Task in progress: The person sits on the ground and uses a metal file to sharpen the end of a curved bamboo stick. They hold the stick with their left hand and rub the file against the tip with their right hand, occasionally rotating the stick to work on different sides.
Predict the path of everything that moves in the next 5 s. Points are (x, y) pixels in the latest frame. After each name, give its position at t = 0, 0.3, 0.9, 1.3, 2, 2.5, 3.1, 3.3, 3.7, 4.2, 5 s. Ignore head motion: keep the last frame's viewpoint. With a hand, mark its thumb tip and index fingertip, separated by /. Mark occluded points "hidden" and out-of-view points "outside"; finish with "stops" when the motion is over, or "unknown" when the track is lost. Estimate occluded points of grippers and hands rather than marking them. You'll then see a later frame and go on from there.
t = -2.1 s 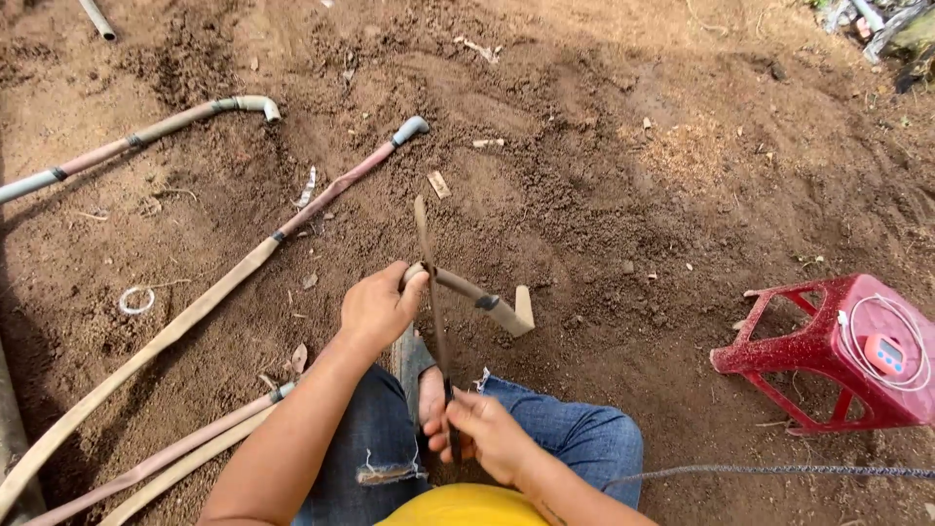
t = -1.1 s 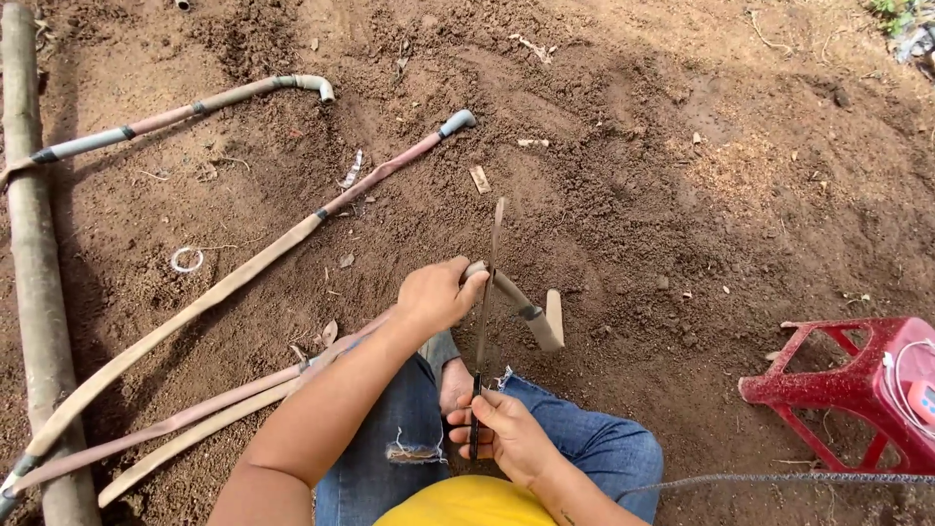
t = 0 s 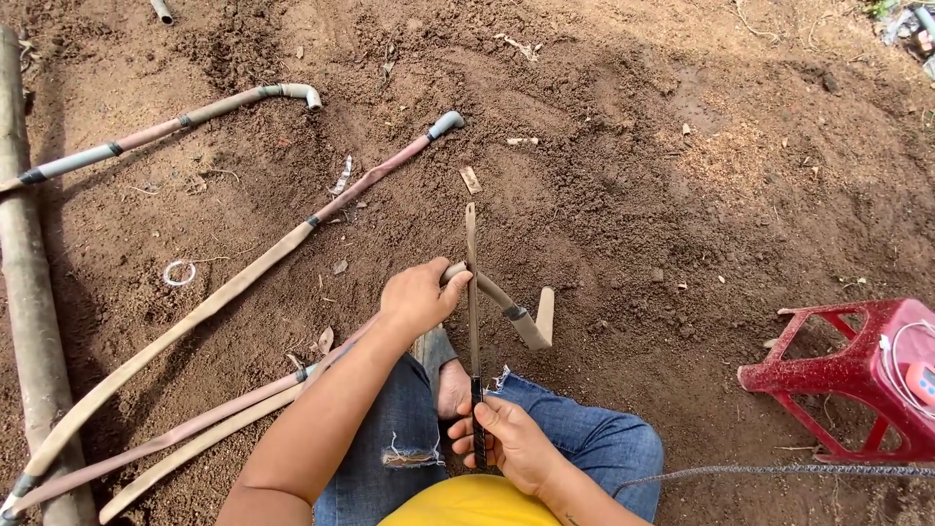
hand saw with black handle: (473, 333) (475, 336) (470, 305) (468, 305) (459, 306) (478, 294) (484, 286) (476, 323) (479, 312) (547, 295) (555, 308)
tan and pink hose with taped joints: (456, 270) (456, 271) (447, 262) (444, 261) (437, 258) (462, 281) (471, 287) (430, 260) (451, 274) (477, 309) (475, 288)
left hand: (465, 273)/(443, 282) (466, 274)/(441, 284) (451, 263)/(433, 275) (449, 261)/(430, 276) (438, 262)/(419, 271) (467, 283)/(446, 292) (476, 292)/(453, 294) (433, 260)/(416, 273) (462, 280)/(435, 284) (487, 321)/(465, 311) (483, 295)/(471, 286)
right hand: (478, 403)/(463, 411) (478, 404)/(465, 413) (502, 363)/(481, 383) (499, 370)/(476, 389) (492, 376)/(473, 395) (503, 356)/(484, 377) (506, 353)/(486, 372) (498, 389)/(481, 408) (496, 380)/(477, 400) (538, 339)/(515, 326) (520, 357)/(506, 338)

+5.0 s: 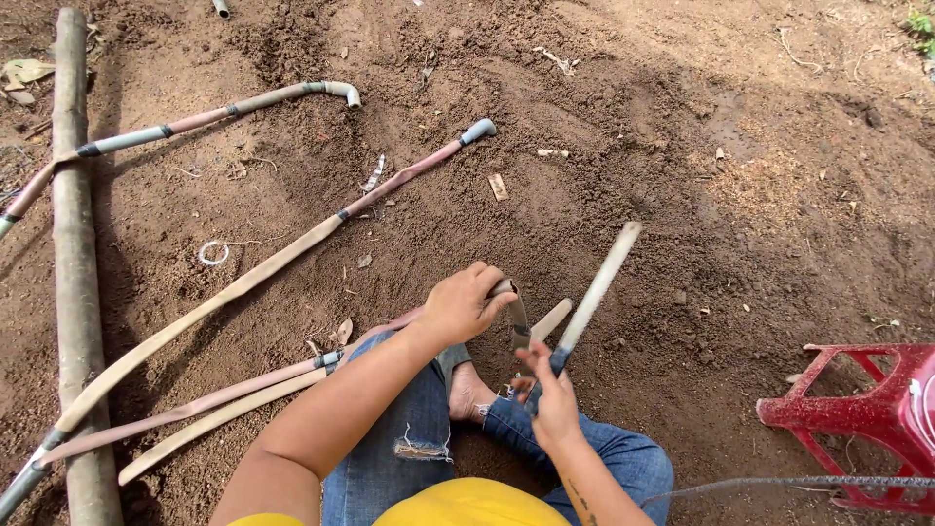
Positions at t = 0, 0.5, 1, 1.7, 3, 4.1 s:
hand saw with black handle: (583, 314) (578, 292) (598, 300) (647, 295) (575, 270) (628, 282)
tan and pink hose with taped joints: (504, 288) (506, 309) (517, 339) (511, 320) (479, 305) (513, 320)
left hand: (512, 295)/(500, 285) (513, 321)/(498, 314) (529, 355)/(519, 348) (528, 333)/(514, 335) (488, 312)/(491, 321) (525, 328)/(537, 318)
right hand: (544, 360)/(531, 340) (537, 362)/(525, 351) (551, 372)/(537, 370) (564, 348)/(551, 346) (537, 367)/(526, 352) (577, 306)/(585, 314)

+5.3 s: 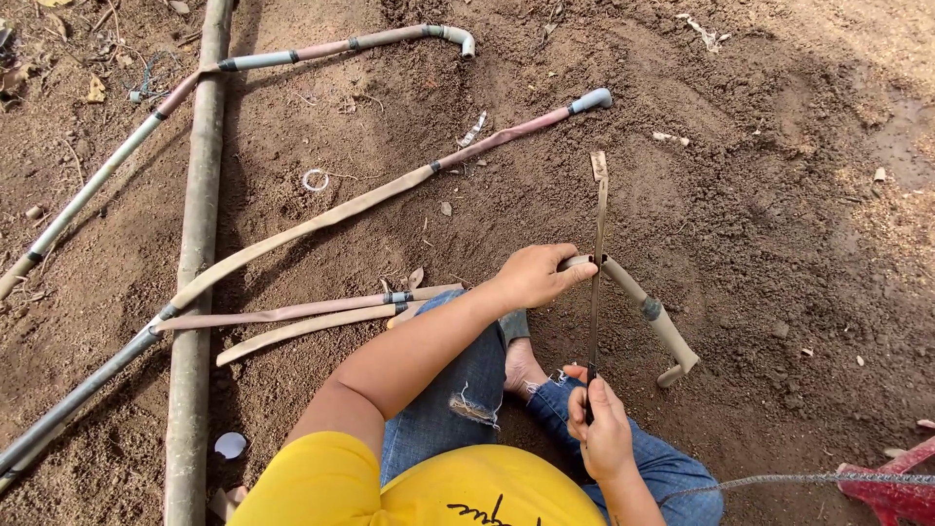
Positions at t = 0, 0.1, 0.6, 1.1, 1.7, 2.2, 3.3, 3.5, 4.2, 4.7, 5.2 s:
hand saw with black handle: (596, 300) (590, 307) (591, 292) (577, 284) (590, 292) (601, 294) (604, 303) (605, 303) (604, 294) (641, 238) (670, 257)
tan and pink hose with taped joints: (579, 263) (577, 256) (576, 256) (565, 249) (577, 260) (586, 267) (588, 278) (588, 279) (586, 277) (607, 287) (622, 305)
left hand: (593, 270)/(573, 277) (586, 259)/(571, 264) (589, 259)/(571, 264) (575, 250)/(556, 260) (590, 266)/(571, 268) (599, 280)/(605, 259) (596, 301)/(614, 279) (594, 302)/(616, 279) (598, 304)/(616, 288) (612, 303)/(609, 284) (615, 310)/(592, 306)
right hand: (600, 379)/(568, 369) (591, 390)/(560, 381) (592, 366)/(558, 361) (573, 367)/(544, 366) (588, 369)/(554, 367) (589, 375)/(554, 369) (590, 382)/(557, 370) (589, 380)/(557, 369) (592, 369)/(561, 356) (623, 330)/(611, 304) (626, 357)/(599, 334)

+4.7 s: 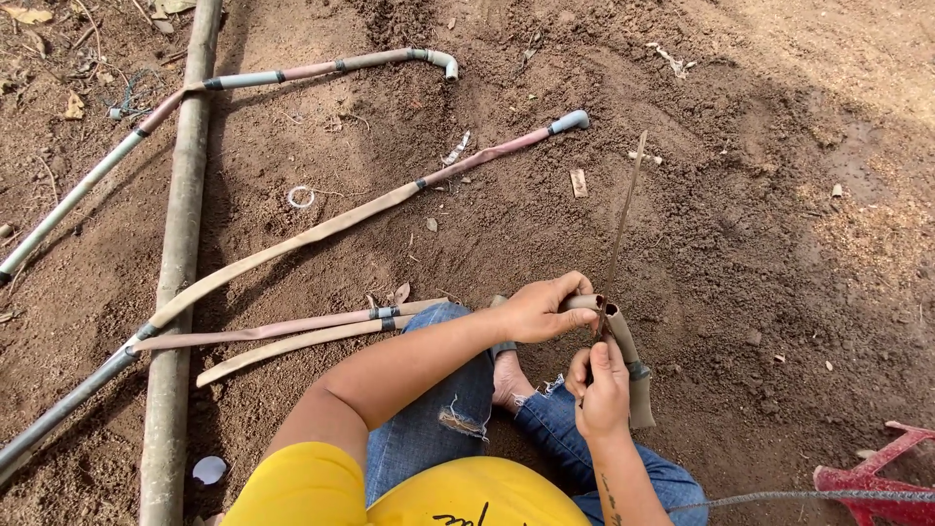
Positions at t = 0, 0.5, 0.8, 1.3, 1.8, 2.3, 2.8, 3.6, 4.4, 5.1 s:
hand saw with black handle: (615, 256) (642, 273) (592, 309) (652, 260) (598, 313) (587, 306) (603, 296) (576, 307) stops
tan and pink hose with taped joints: (584, 302) (599, 319) (582, 278) (601, 322) (579, 297) (570, 289) (580, 305) (565, 267) (573, 283) (573, 275)
left hand: (590, 317)/(587, 300) (593, 324)/(572, 320) (580, 281)/(561, 295) (599, 327)/(577, 327) (583, 301)/(558, 312) (574, 293)/(555, 306) (586, 310)/(560, 319) (568, 273)/(551, 280) (579, 289)/(556, 295) (582, 279)/(559, 290)
right hand: (601, 344)/(589, 319) (605, 370)/(579, 348) (576, 395)/(548, 389) (626, 358)/(586, 356) (588, 398)/(557, 407) (586, 389)/(556, 400) (591, 380)/(557, 390) (573, 396)/(543, 409) (566, 384)/(538, 395) (575, 381)/(541, 393)

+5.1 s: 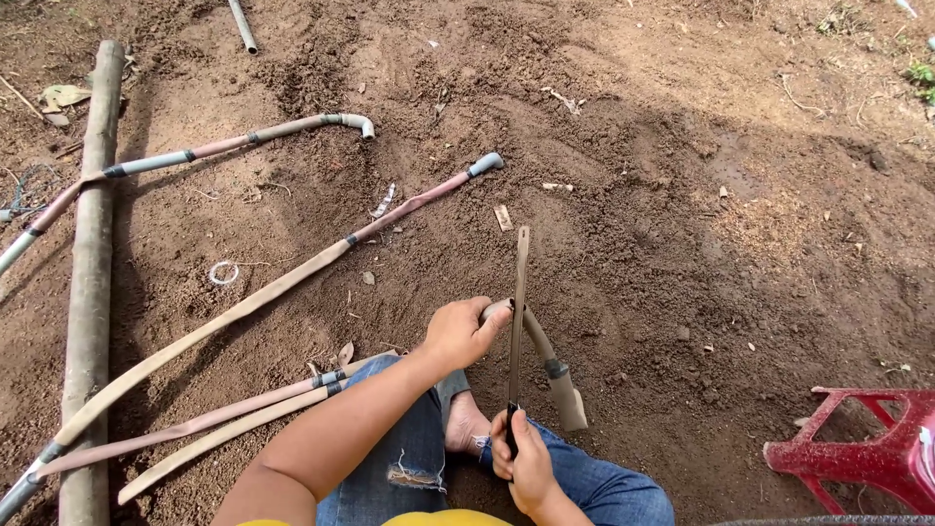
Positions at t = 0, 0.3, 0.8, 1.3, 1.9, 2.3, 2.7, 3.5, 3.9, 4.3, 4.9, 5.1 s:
hand saw with black handle: (516, 339) (517, 355) (518, 328) (529, 335) (530, 335) (519, 348) (509, 330) (532, 288) (513, 330) (516, 312) (528, 357) (539, 359)
tan and pink hose with taped joints: (498, 308) (497, 306) (500, 305) (510, 324) (514, 328) (505, 321) (499, 322) (504, 332) (495, 324) (502, 332) (492, 319) (489, 318)
left hand: (506, 310)/(490, 324) (504, 309)/(487, 321) (507, 309)/(492, 321) (519, 326)/(503, 338) (518, 334)/(501, 348) (509, 325)/(495, 340) (503, 328)/(489, 343) (510, 338)/(496, 342) (503, 328)/(485, 342) (508, 339)/(488, 348) (495, 322)/(484, 336) (491, 320)/(482, 336)
right hand: (523, 410)/(494, 430) (529, 425)/(501, 447) (527, 402)/(500, 425) (536, 412)/(512, 429) (535, 419)/(511, 439) (527, 430)/(505, 451) (524, 415)/(503, 438) (538, 374)/(513, 395) (531, 425)/(504, 448) (525, 410)/(501, 432) (530, 460)/(519, 488) (535, 460)/(512, 488)

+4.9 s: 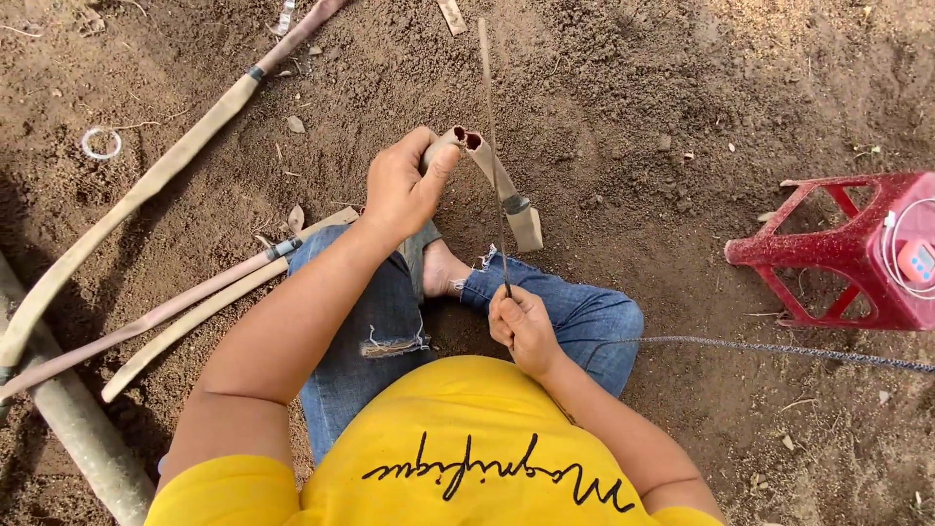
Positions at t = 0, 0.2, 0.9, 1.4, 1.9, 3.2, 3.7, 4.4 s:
hand saw with black handle: (497, 183) (510, 183) (463, 192) (483, 99) (494, 102) (481, 111) (513, 91) (487, 129)
tan and pink hose with taped joints: (447, 142) (443, 140) (431, 130) (457, 145) (466, 141) (454, 136) (483, 164) (456, 133)
left hand: (451, 146)/(440, 165) (446, 144)/(436, 165) (440, 133)/(430, 154) (468, 148)/(446, 169) (476, 146)/(465, 163) (467, 139)/(453, 157) (497, 169)/(467, 178) (473, 137)/(442, 151)
right hand: (505, 294)/(496, 318) (510, 292)/(488, 319) (485, 297)/(468, 321) (492, 222)/(469, 248) (499, 223)/(477, 246) (500, 220)/(476, 244) (511, 208)/(485, 230) (506, 232)/(472, 256)

